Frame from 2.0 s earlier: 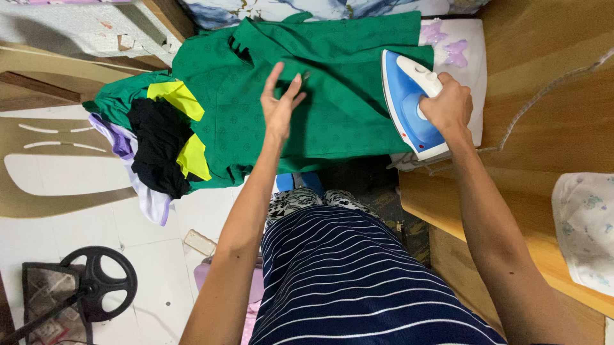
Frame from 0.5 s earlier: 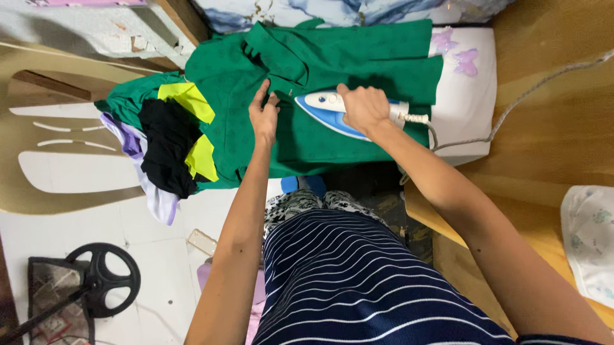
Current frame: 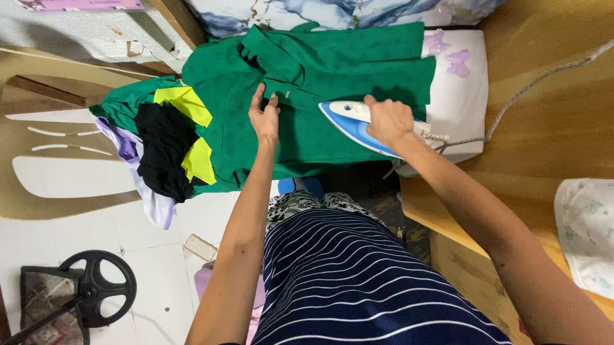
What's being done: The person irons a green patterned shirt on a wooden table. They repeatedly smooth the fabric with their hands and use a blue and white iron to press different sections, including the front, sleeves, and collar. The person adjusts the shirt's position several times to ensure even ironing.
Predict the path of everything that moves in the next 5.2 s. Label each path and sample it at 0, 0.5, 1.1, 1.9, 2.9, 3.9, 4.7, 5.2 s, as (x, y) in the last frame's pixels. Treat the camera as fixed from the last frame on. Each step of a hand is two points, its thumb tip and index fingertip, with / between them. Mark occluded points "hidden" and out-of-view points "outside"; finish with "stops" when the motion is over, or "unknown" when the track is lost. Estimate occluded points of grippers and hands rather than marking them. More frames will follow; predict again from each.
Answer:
blue and white iron: (370, 125) (425, 116) (366, 121) (320, 126) (414, 126) (448, 103) (470, 91) (464, 91)
left hand: (274, 96)/(263, 84) (299, 108)/(265, 93) (317, 158)/(285, 138) (317, 161)/(286, 147) (324, 75)/(315, 57) (324, 120)/(318, 110) (322, 170)/(326, 168) (305, 142)/(289, 134)
right hand: (376, 125)/(372, 106) (434, 109)/(435, 91) (374, 113)/(370, 95) (328, 125)/(323, 107) (426, 120)/(432, 102) (459, 97)/(468, 81) (483, 88)/(500, 79) (469, 88)/(500, 76)

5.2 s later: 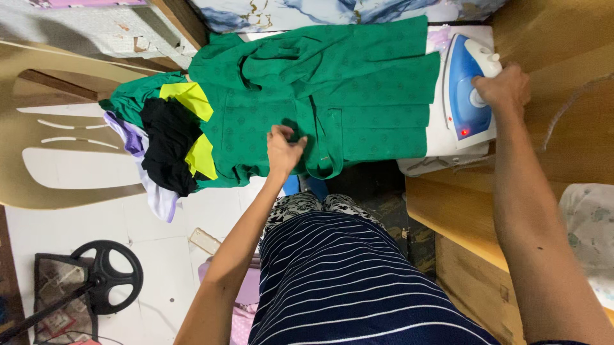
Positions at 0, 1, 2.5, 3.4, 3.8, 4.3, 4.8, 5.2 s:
blue and white iron: (470, 88) (478, 79) (478, 79) (338, 126) (346, 132) (338, 125) (358, 139) (384, 140)
left hand: (306, 138)/(290, 130) (304, 115)/(301, 97) (292, 96)/(286, 80) (280, 89)/(285, 79) (277, 90)/(283, 82) (277, 91)/(283, 81) (300, 98)/(296, 83) (281, 80)/(283, 75)
right hand: (475, 85)/(508, 72) (457, 108)/(443, 108) (482, 75)/(541, 47) (329, 128)/(345, 110) (337, 133)/(351, 115) (329, 124)/(343, 108) (348, 139)/(364, 123) (374, 133)/(394, 120)

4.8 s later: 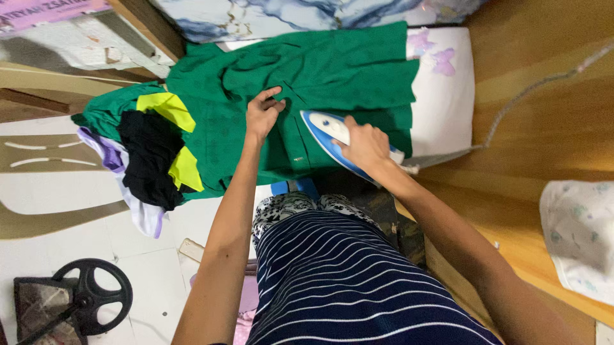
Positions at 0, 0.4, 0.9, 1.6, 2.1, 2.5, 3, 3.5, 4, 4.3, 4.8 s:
blue and white iron: (343, 143) (369, 142) (331, 148) (327, 145) (366, 150) (465, 54) (489, 61) (487, 83) stops
left hand: (283, 103)/(278, 89) (262, 87)/(264, 82) (268, 91)/(254, 73) (264, 77)/(238, 67) (266, 106)/(249, 84) (286, 157)/(293, 147) (277, 158)/(269, 142) (210, 136)/(194, 137) (203, 99)/(198, 106) (211, 115)/(198, 125) (218, 138)/(203, 136)
right hand: (334, 143)/(348, 126) (358, 135)/(377, 121) (318, 149)/(335, 131) (314, 148)/(329, 130) (357, 143)/(375, 131) (459, 63)/(487, 58) (469, 74)/(498, 83) (416, 109)/(440, 115) (418, 72)/(425, 88) (403, 90)/(417, 108) (399, 115)/(413, 129)

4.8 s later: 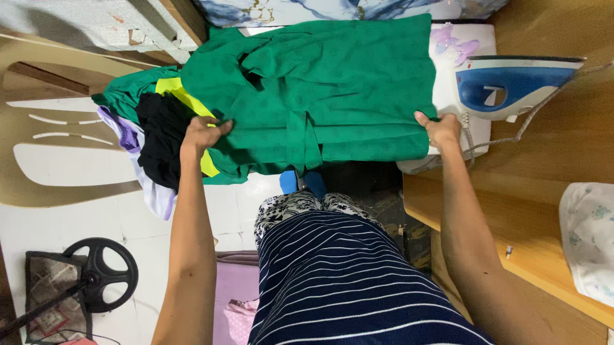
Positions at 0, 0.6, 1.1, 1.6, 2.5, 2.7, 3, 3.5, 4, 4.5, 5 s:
left hand: (230, 125)/(215, 123) (254, 89)/(248, 52) (260, 94)/(255, 76) (249, 85)/(245, 75) (247, 84)/(240, 81) (235, 79)/(237, 79) (227, 88)/(220, 79) (181, 83)/(162, 82) (281, 90)/(279, 81) (309, 96)/(308, 82) (293, 92)/(284, 88)
right hand: (414, 114)/(427, 128) (389, 96)/(396, 66) (394, 85)/(396, 68) (401, 79)/(407, 67) (402, 71)/(402, 60) (403, 79)/(407, 68) (398, 82)/(399, 69) (400, 75)/(407, 65) (420, 94)/(427, 66) (397, 47)/(415, 37) (414, 73)/(416, 57)

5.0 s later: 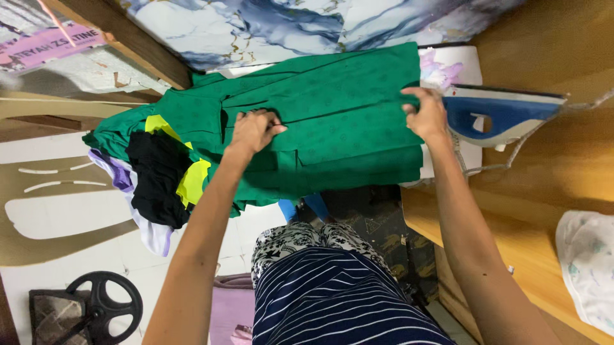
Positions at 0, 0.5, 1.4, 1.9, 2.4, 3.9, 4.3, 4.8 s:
left hand: (285, 130)/(276, 126) (258, 128)/(243, 127) (284, 77)/(275, 61) (278, 65)/(271, 50) (295, 132)/(294, 122) (279, 128)/(273, 124) (272, 119)/(258, 116) (277, 161)/(272, 142)
right hand: (405, 104)/(406, 89) (400, 105)/(402, 101) (411, 59)/(418, 62) (418, 56)/(428, 48) (397, 103)/(410, 82) (376, 113)/(381, 106) (391, 99)/(399, 96) (366, 153)/(374, 131)

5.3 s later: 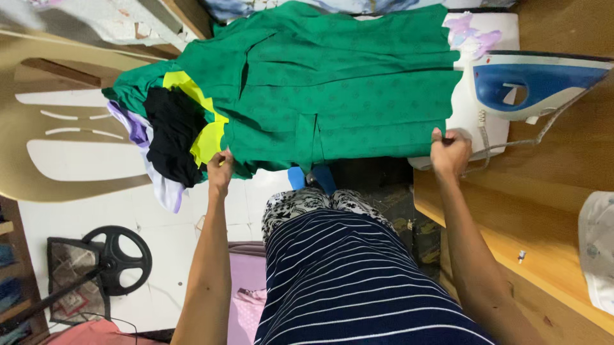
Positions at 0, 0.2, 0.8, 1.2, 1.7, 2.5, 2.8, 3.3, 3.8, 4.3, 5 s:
blue and white iron: (532, 84) (532, 84) (532, 84) (532, 84) (532, 84) (532, 84) (532, 84) (532, 84) (532, 84) (532, 84) (530, 34)
left hand: (228, 149)/(234, 157) (234, 149)/(238, 158) (225, 155)/(216, 153) (267, 100)/(262, 88) (256, 88)/(249, 78) (300, 92)/(309, 79) (309, 87)/(307, 71) (244, 75)/(228, 75) (283, 112)/(278, 87) (280, 111)/(269, 84) (288, 83)/(286, 77)
right hand: (435, 131)/(445, 138) (439, 129)/(450, 135) (457, 128)/(469, 131) (409, 81)/(416, 68) (416, 62)/(429, 62) (373, 53)/(382, 52) (371, 82)/(378, 67) (412, 67)/(424, 63) (350, 103)/(358, 76) (417, 93)/(444, 80) (515, 52)/(539, 46)

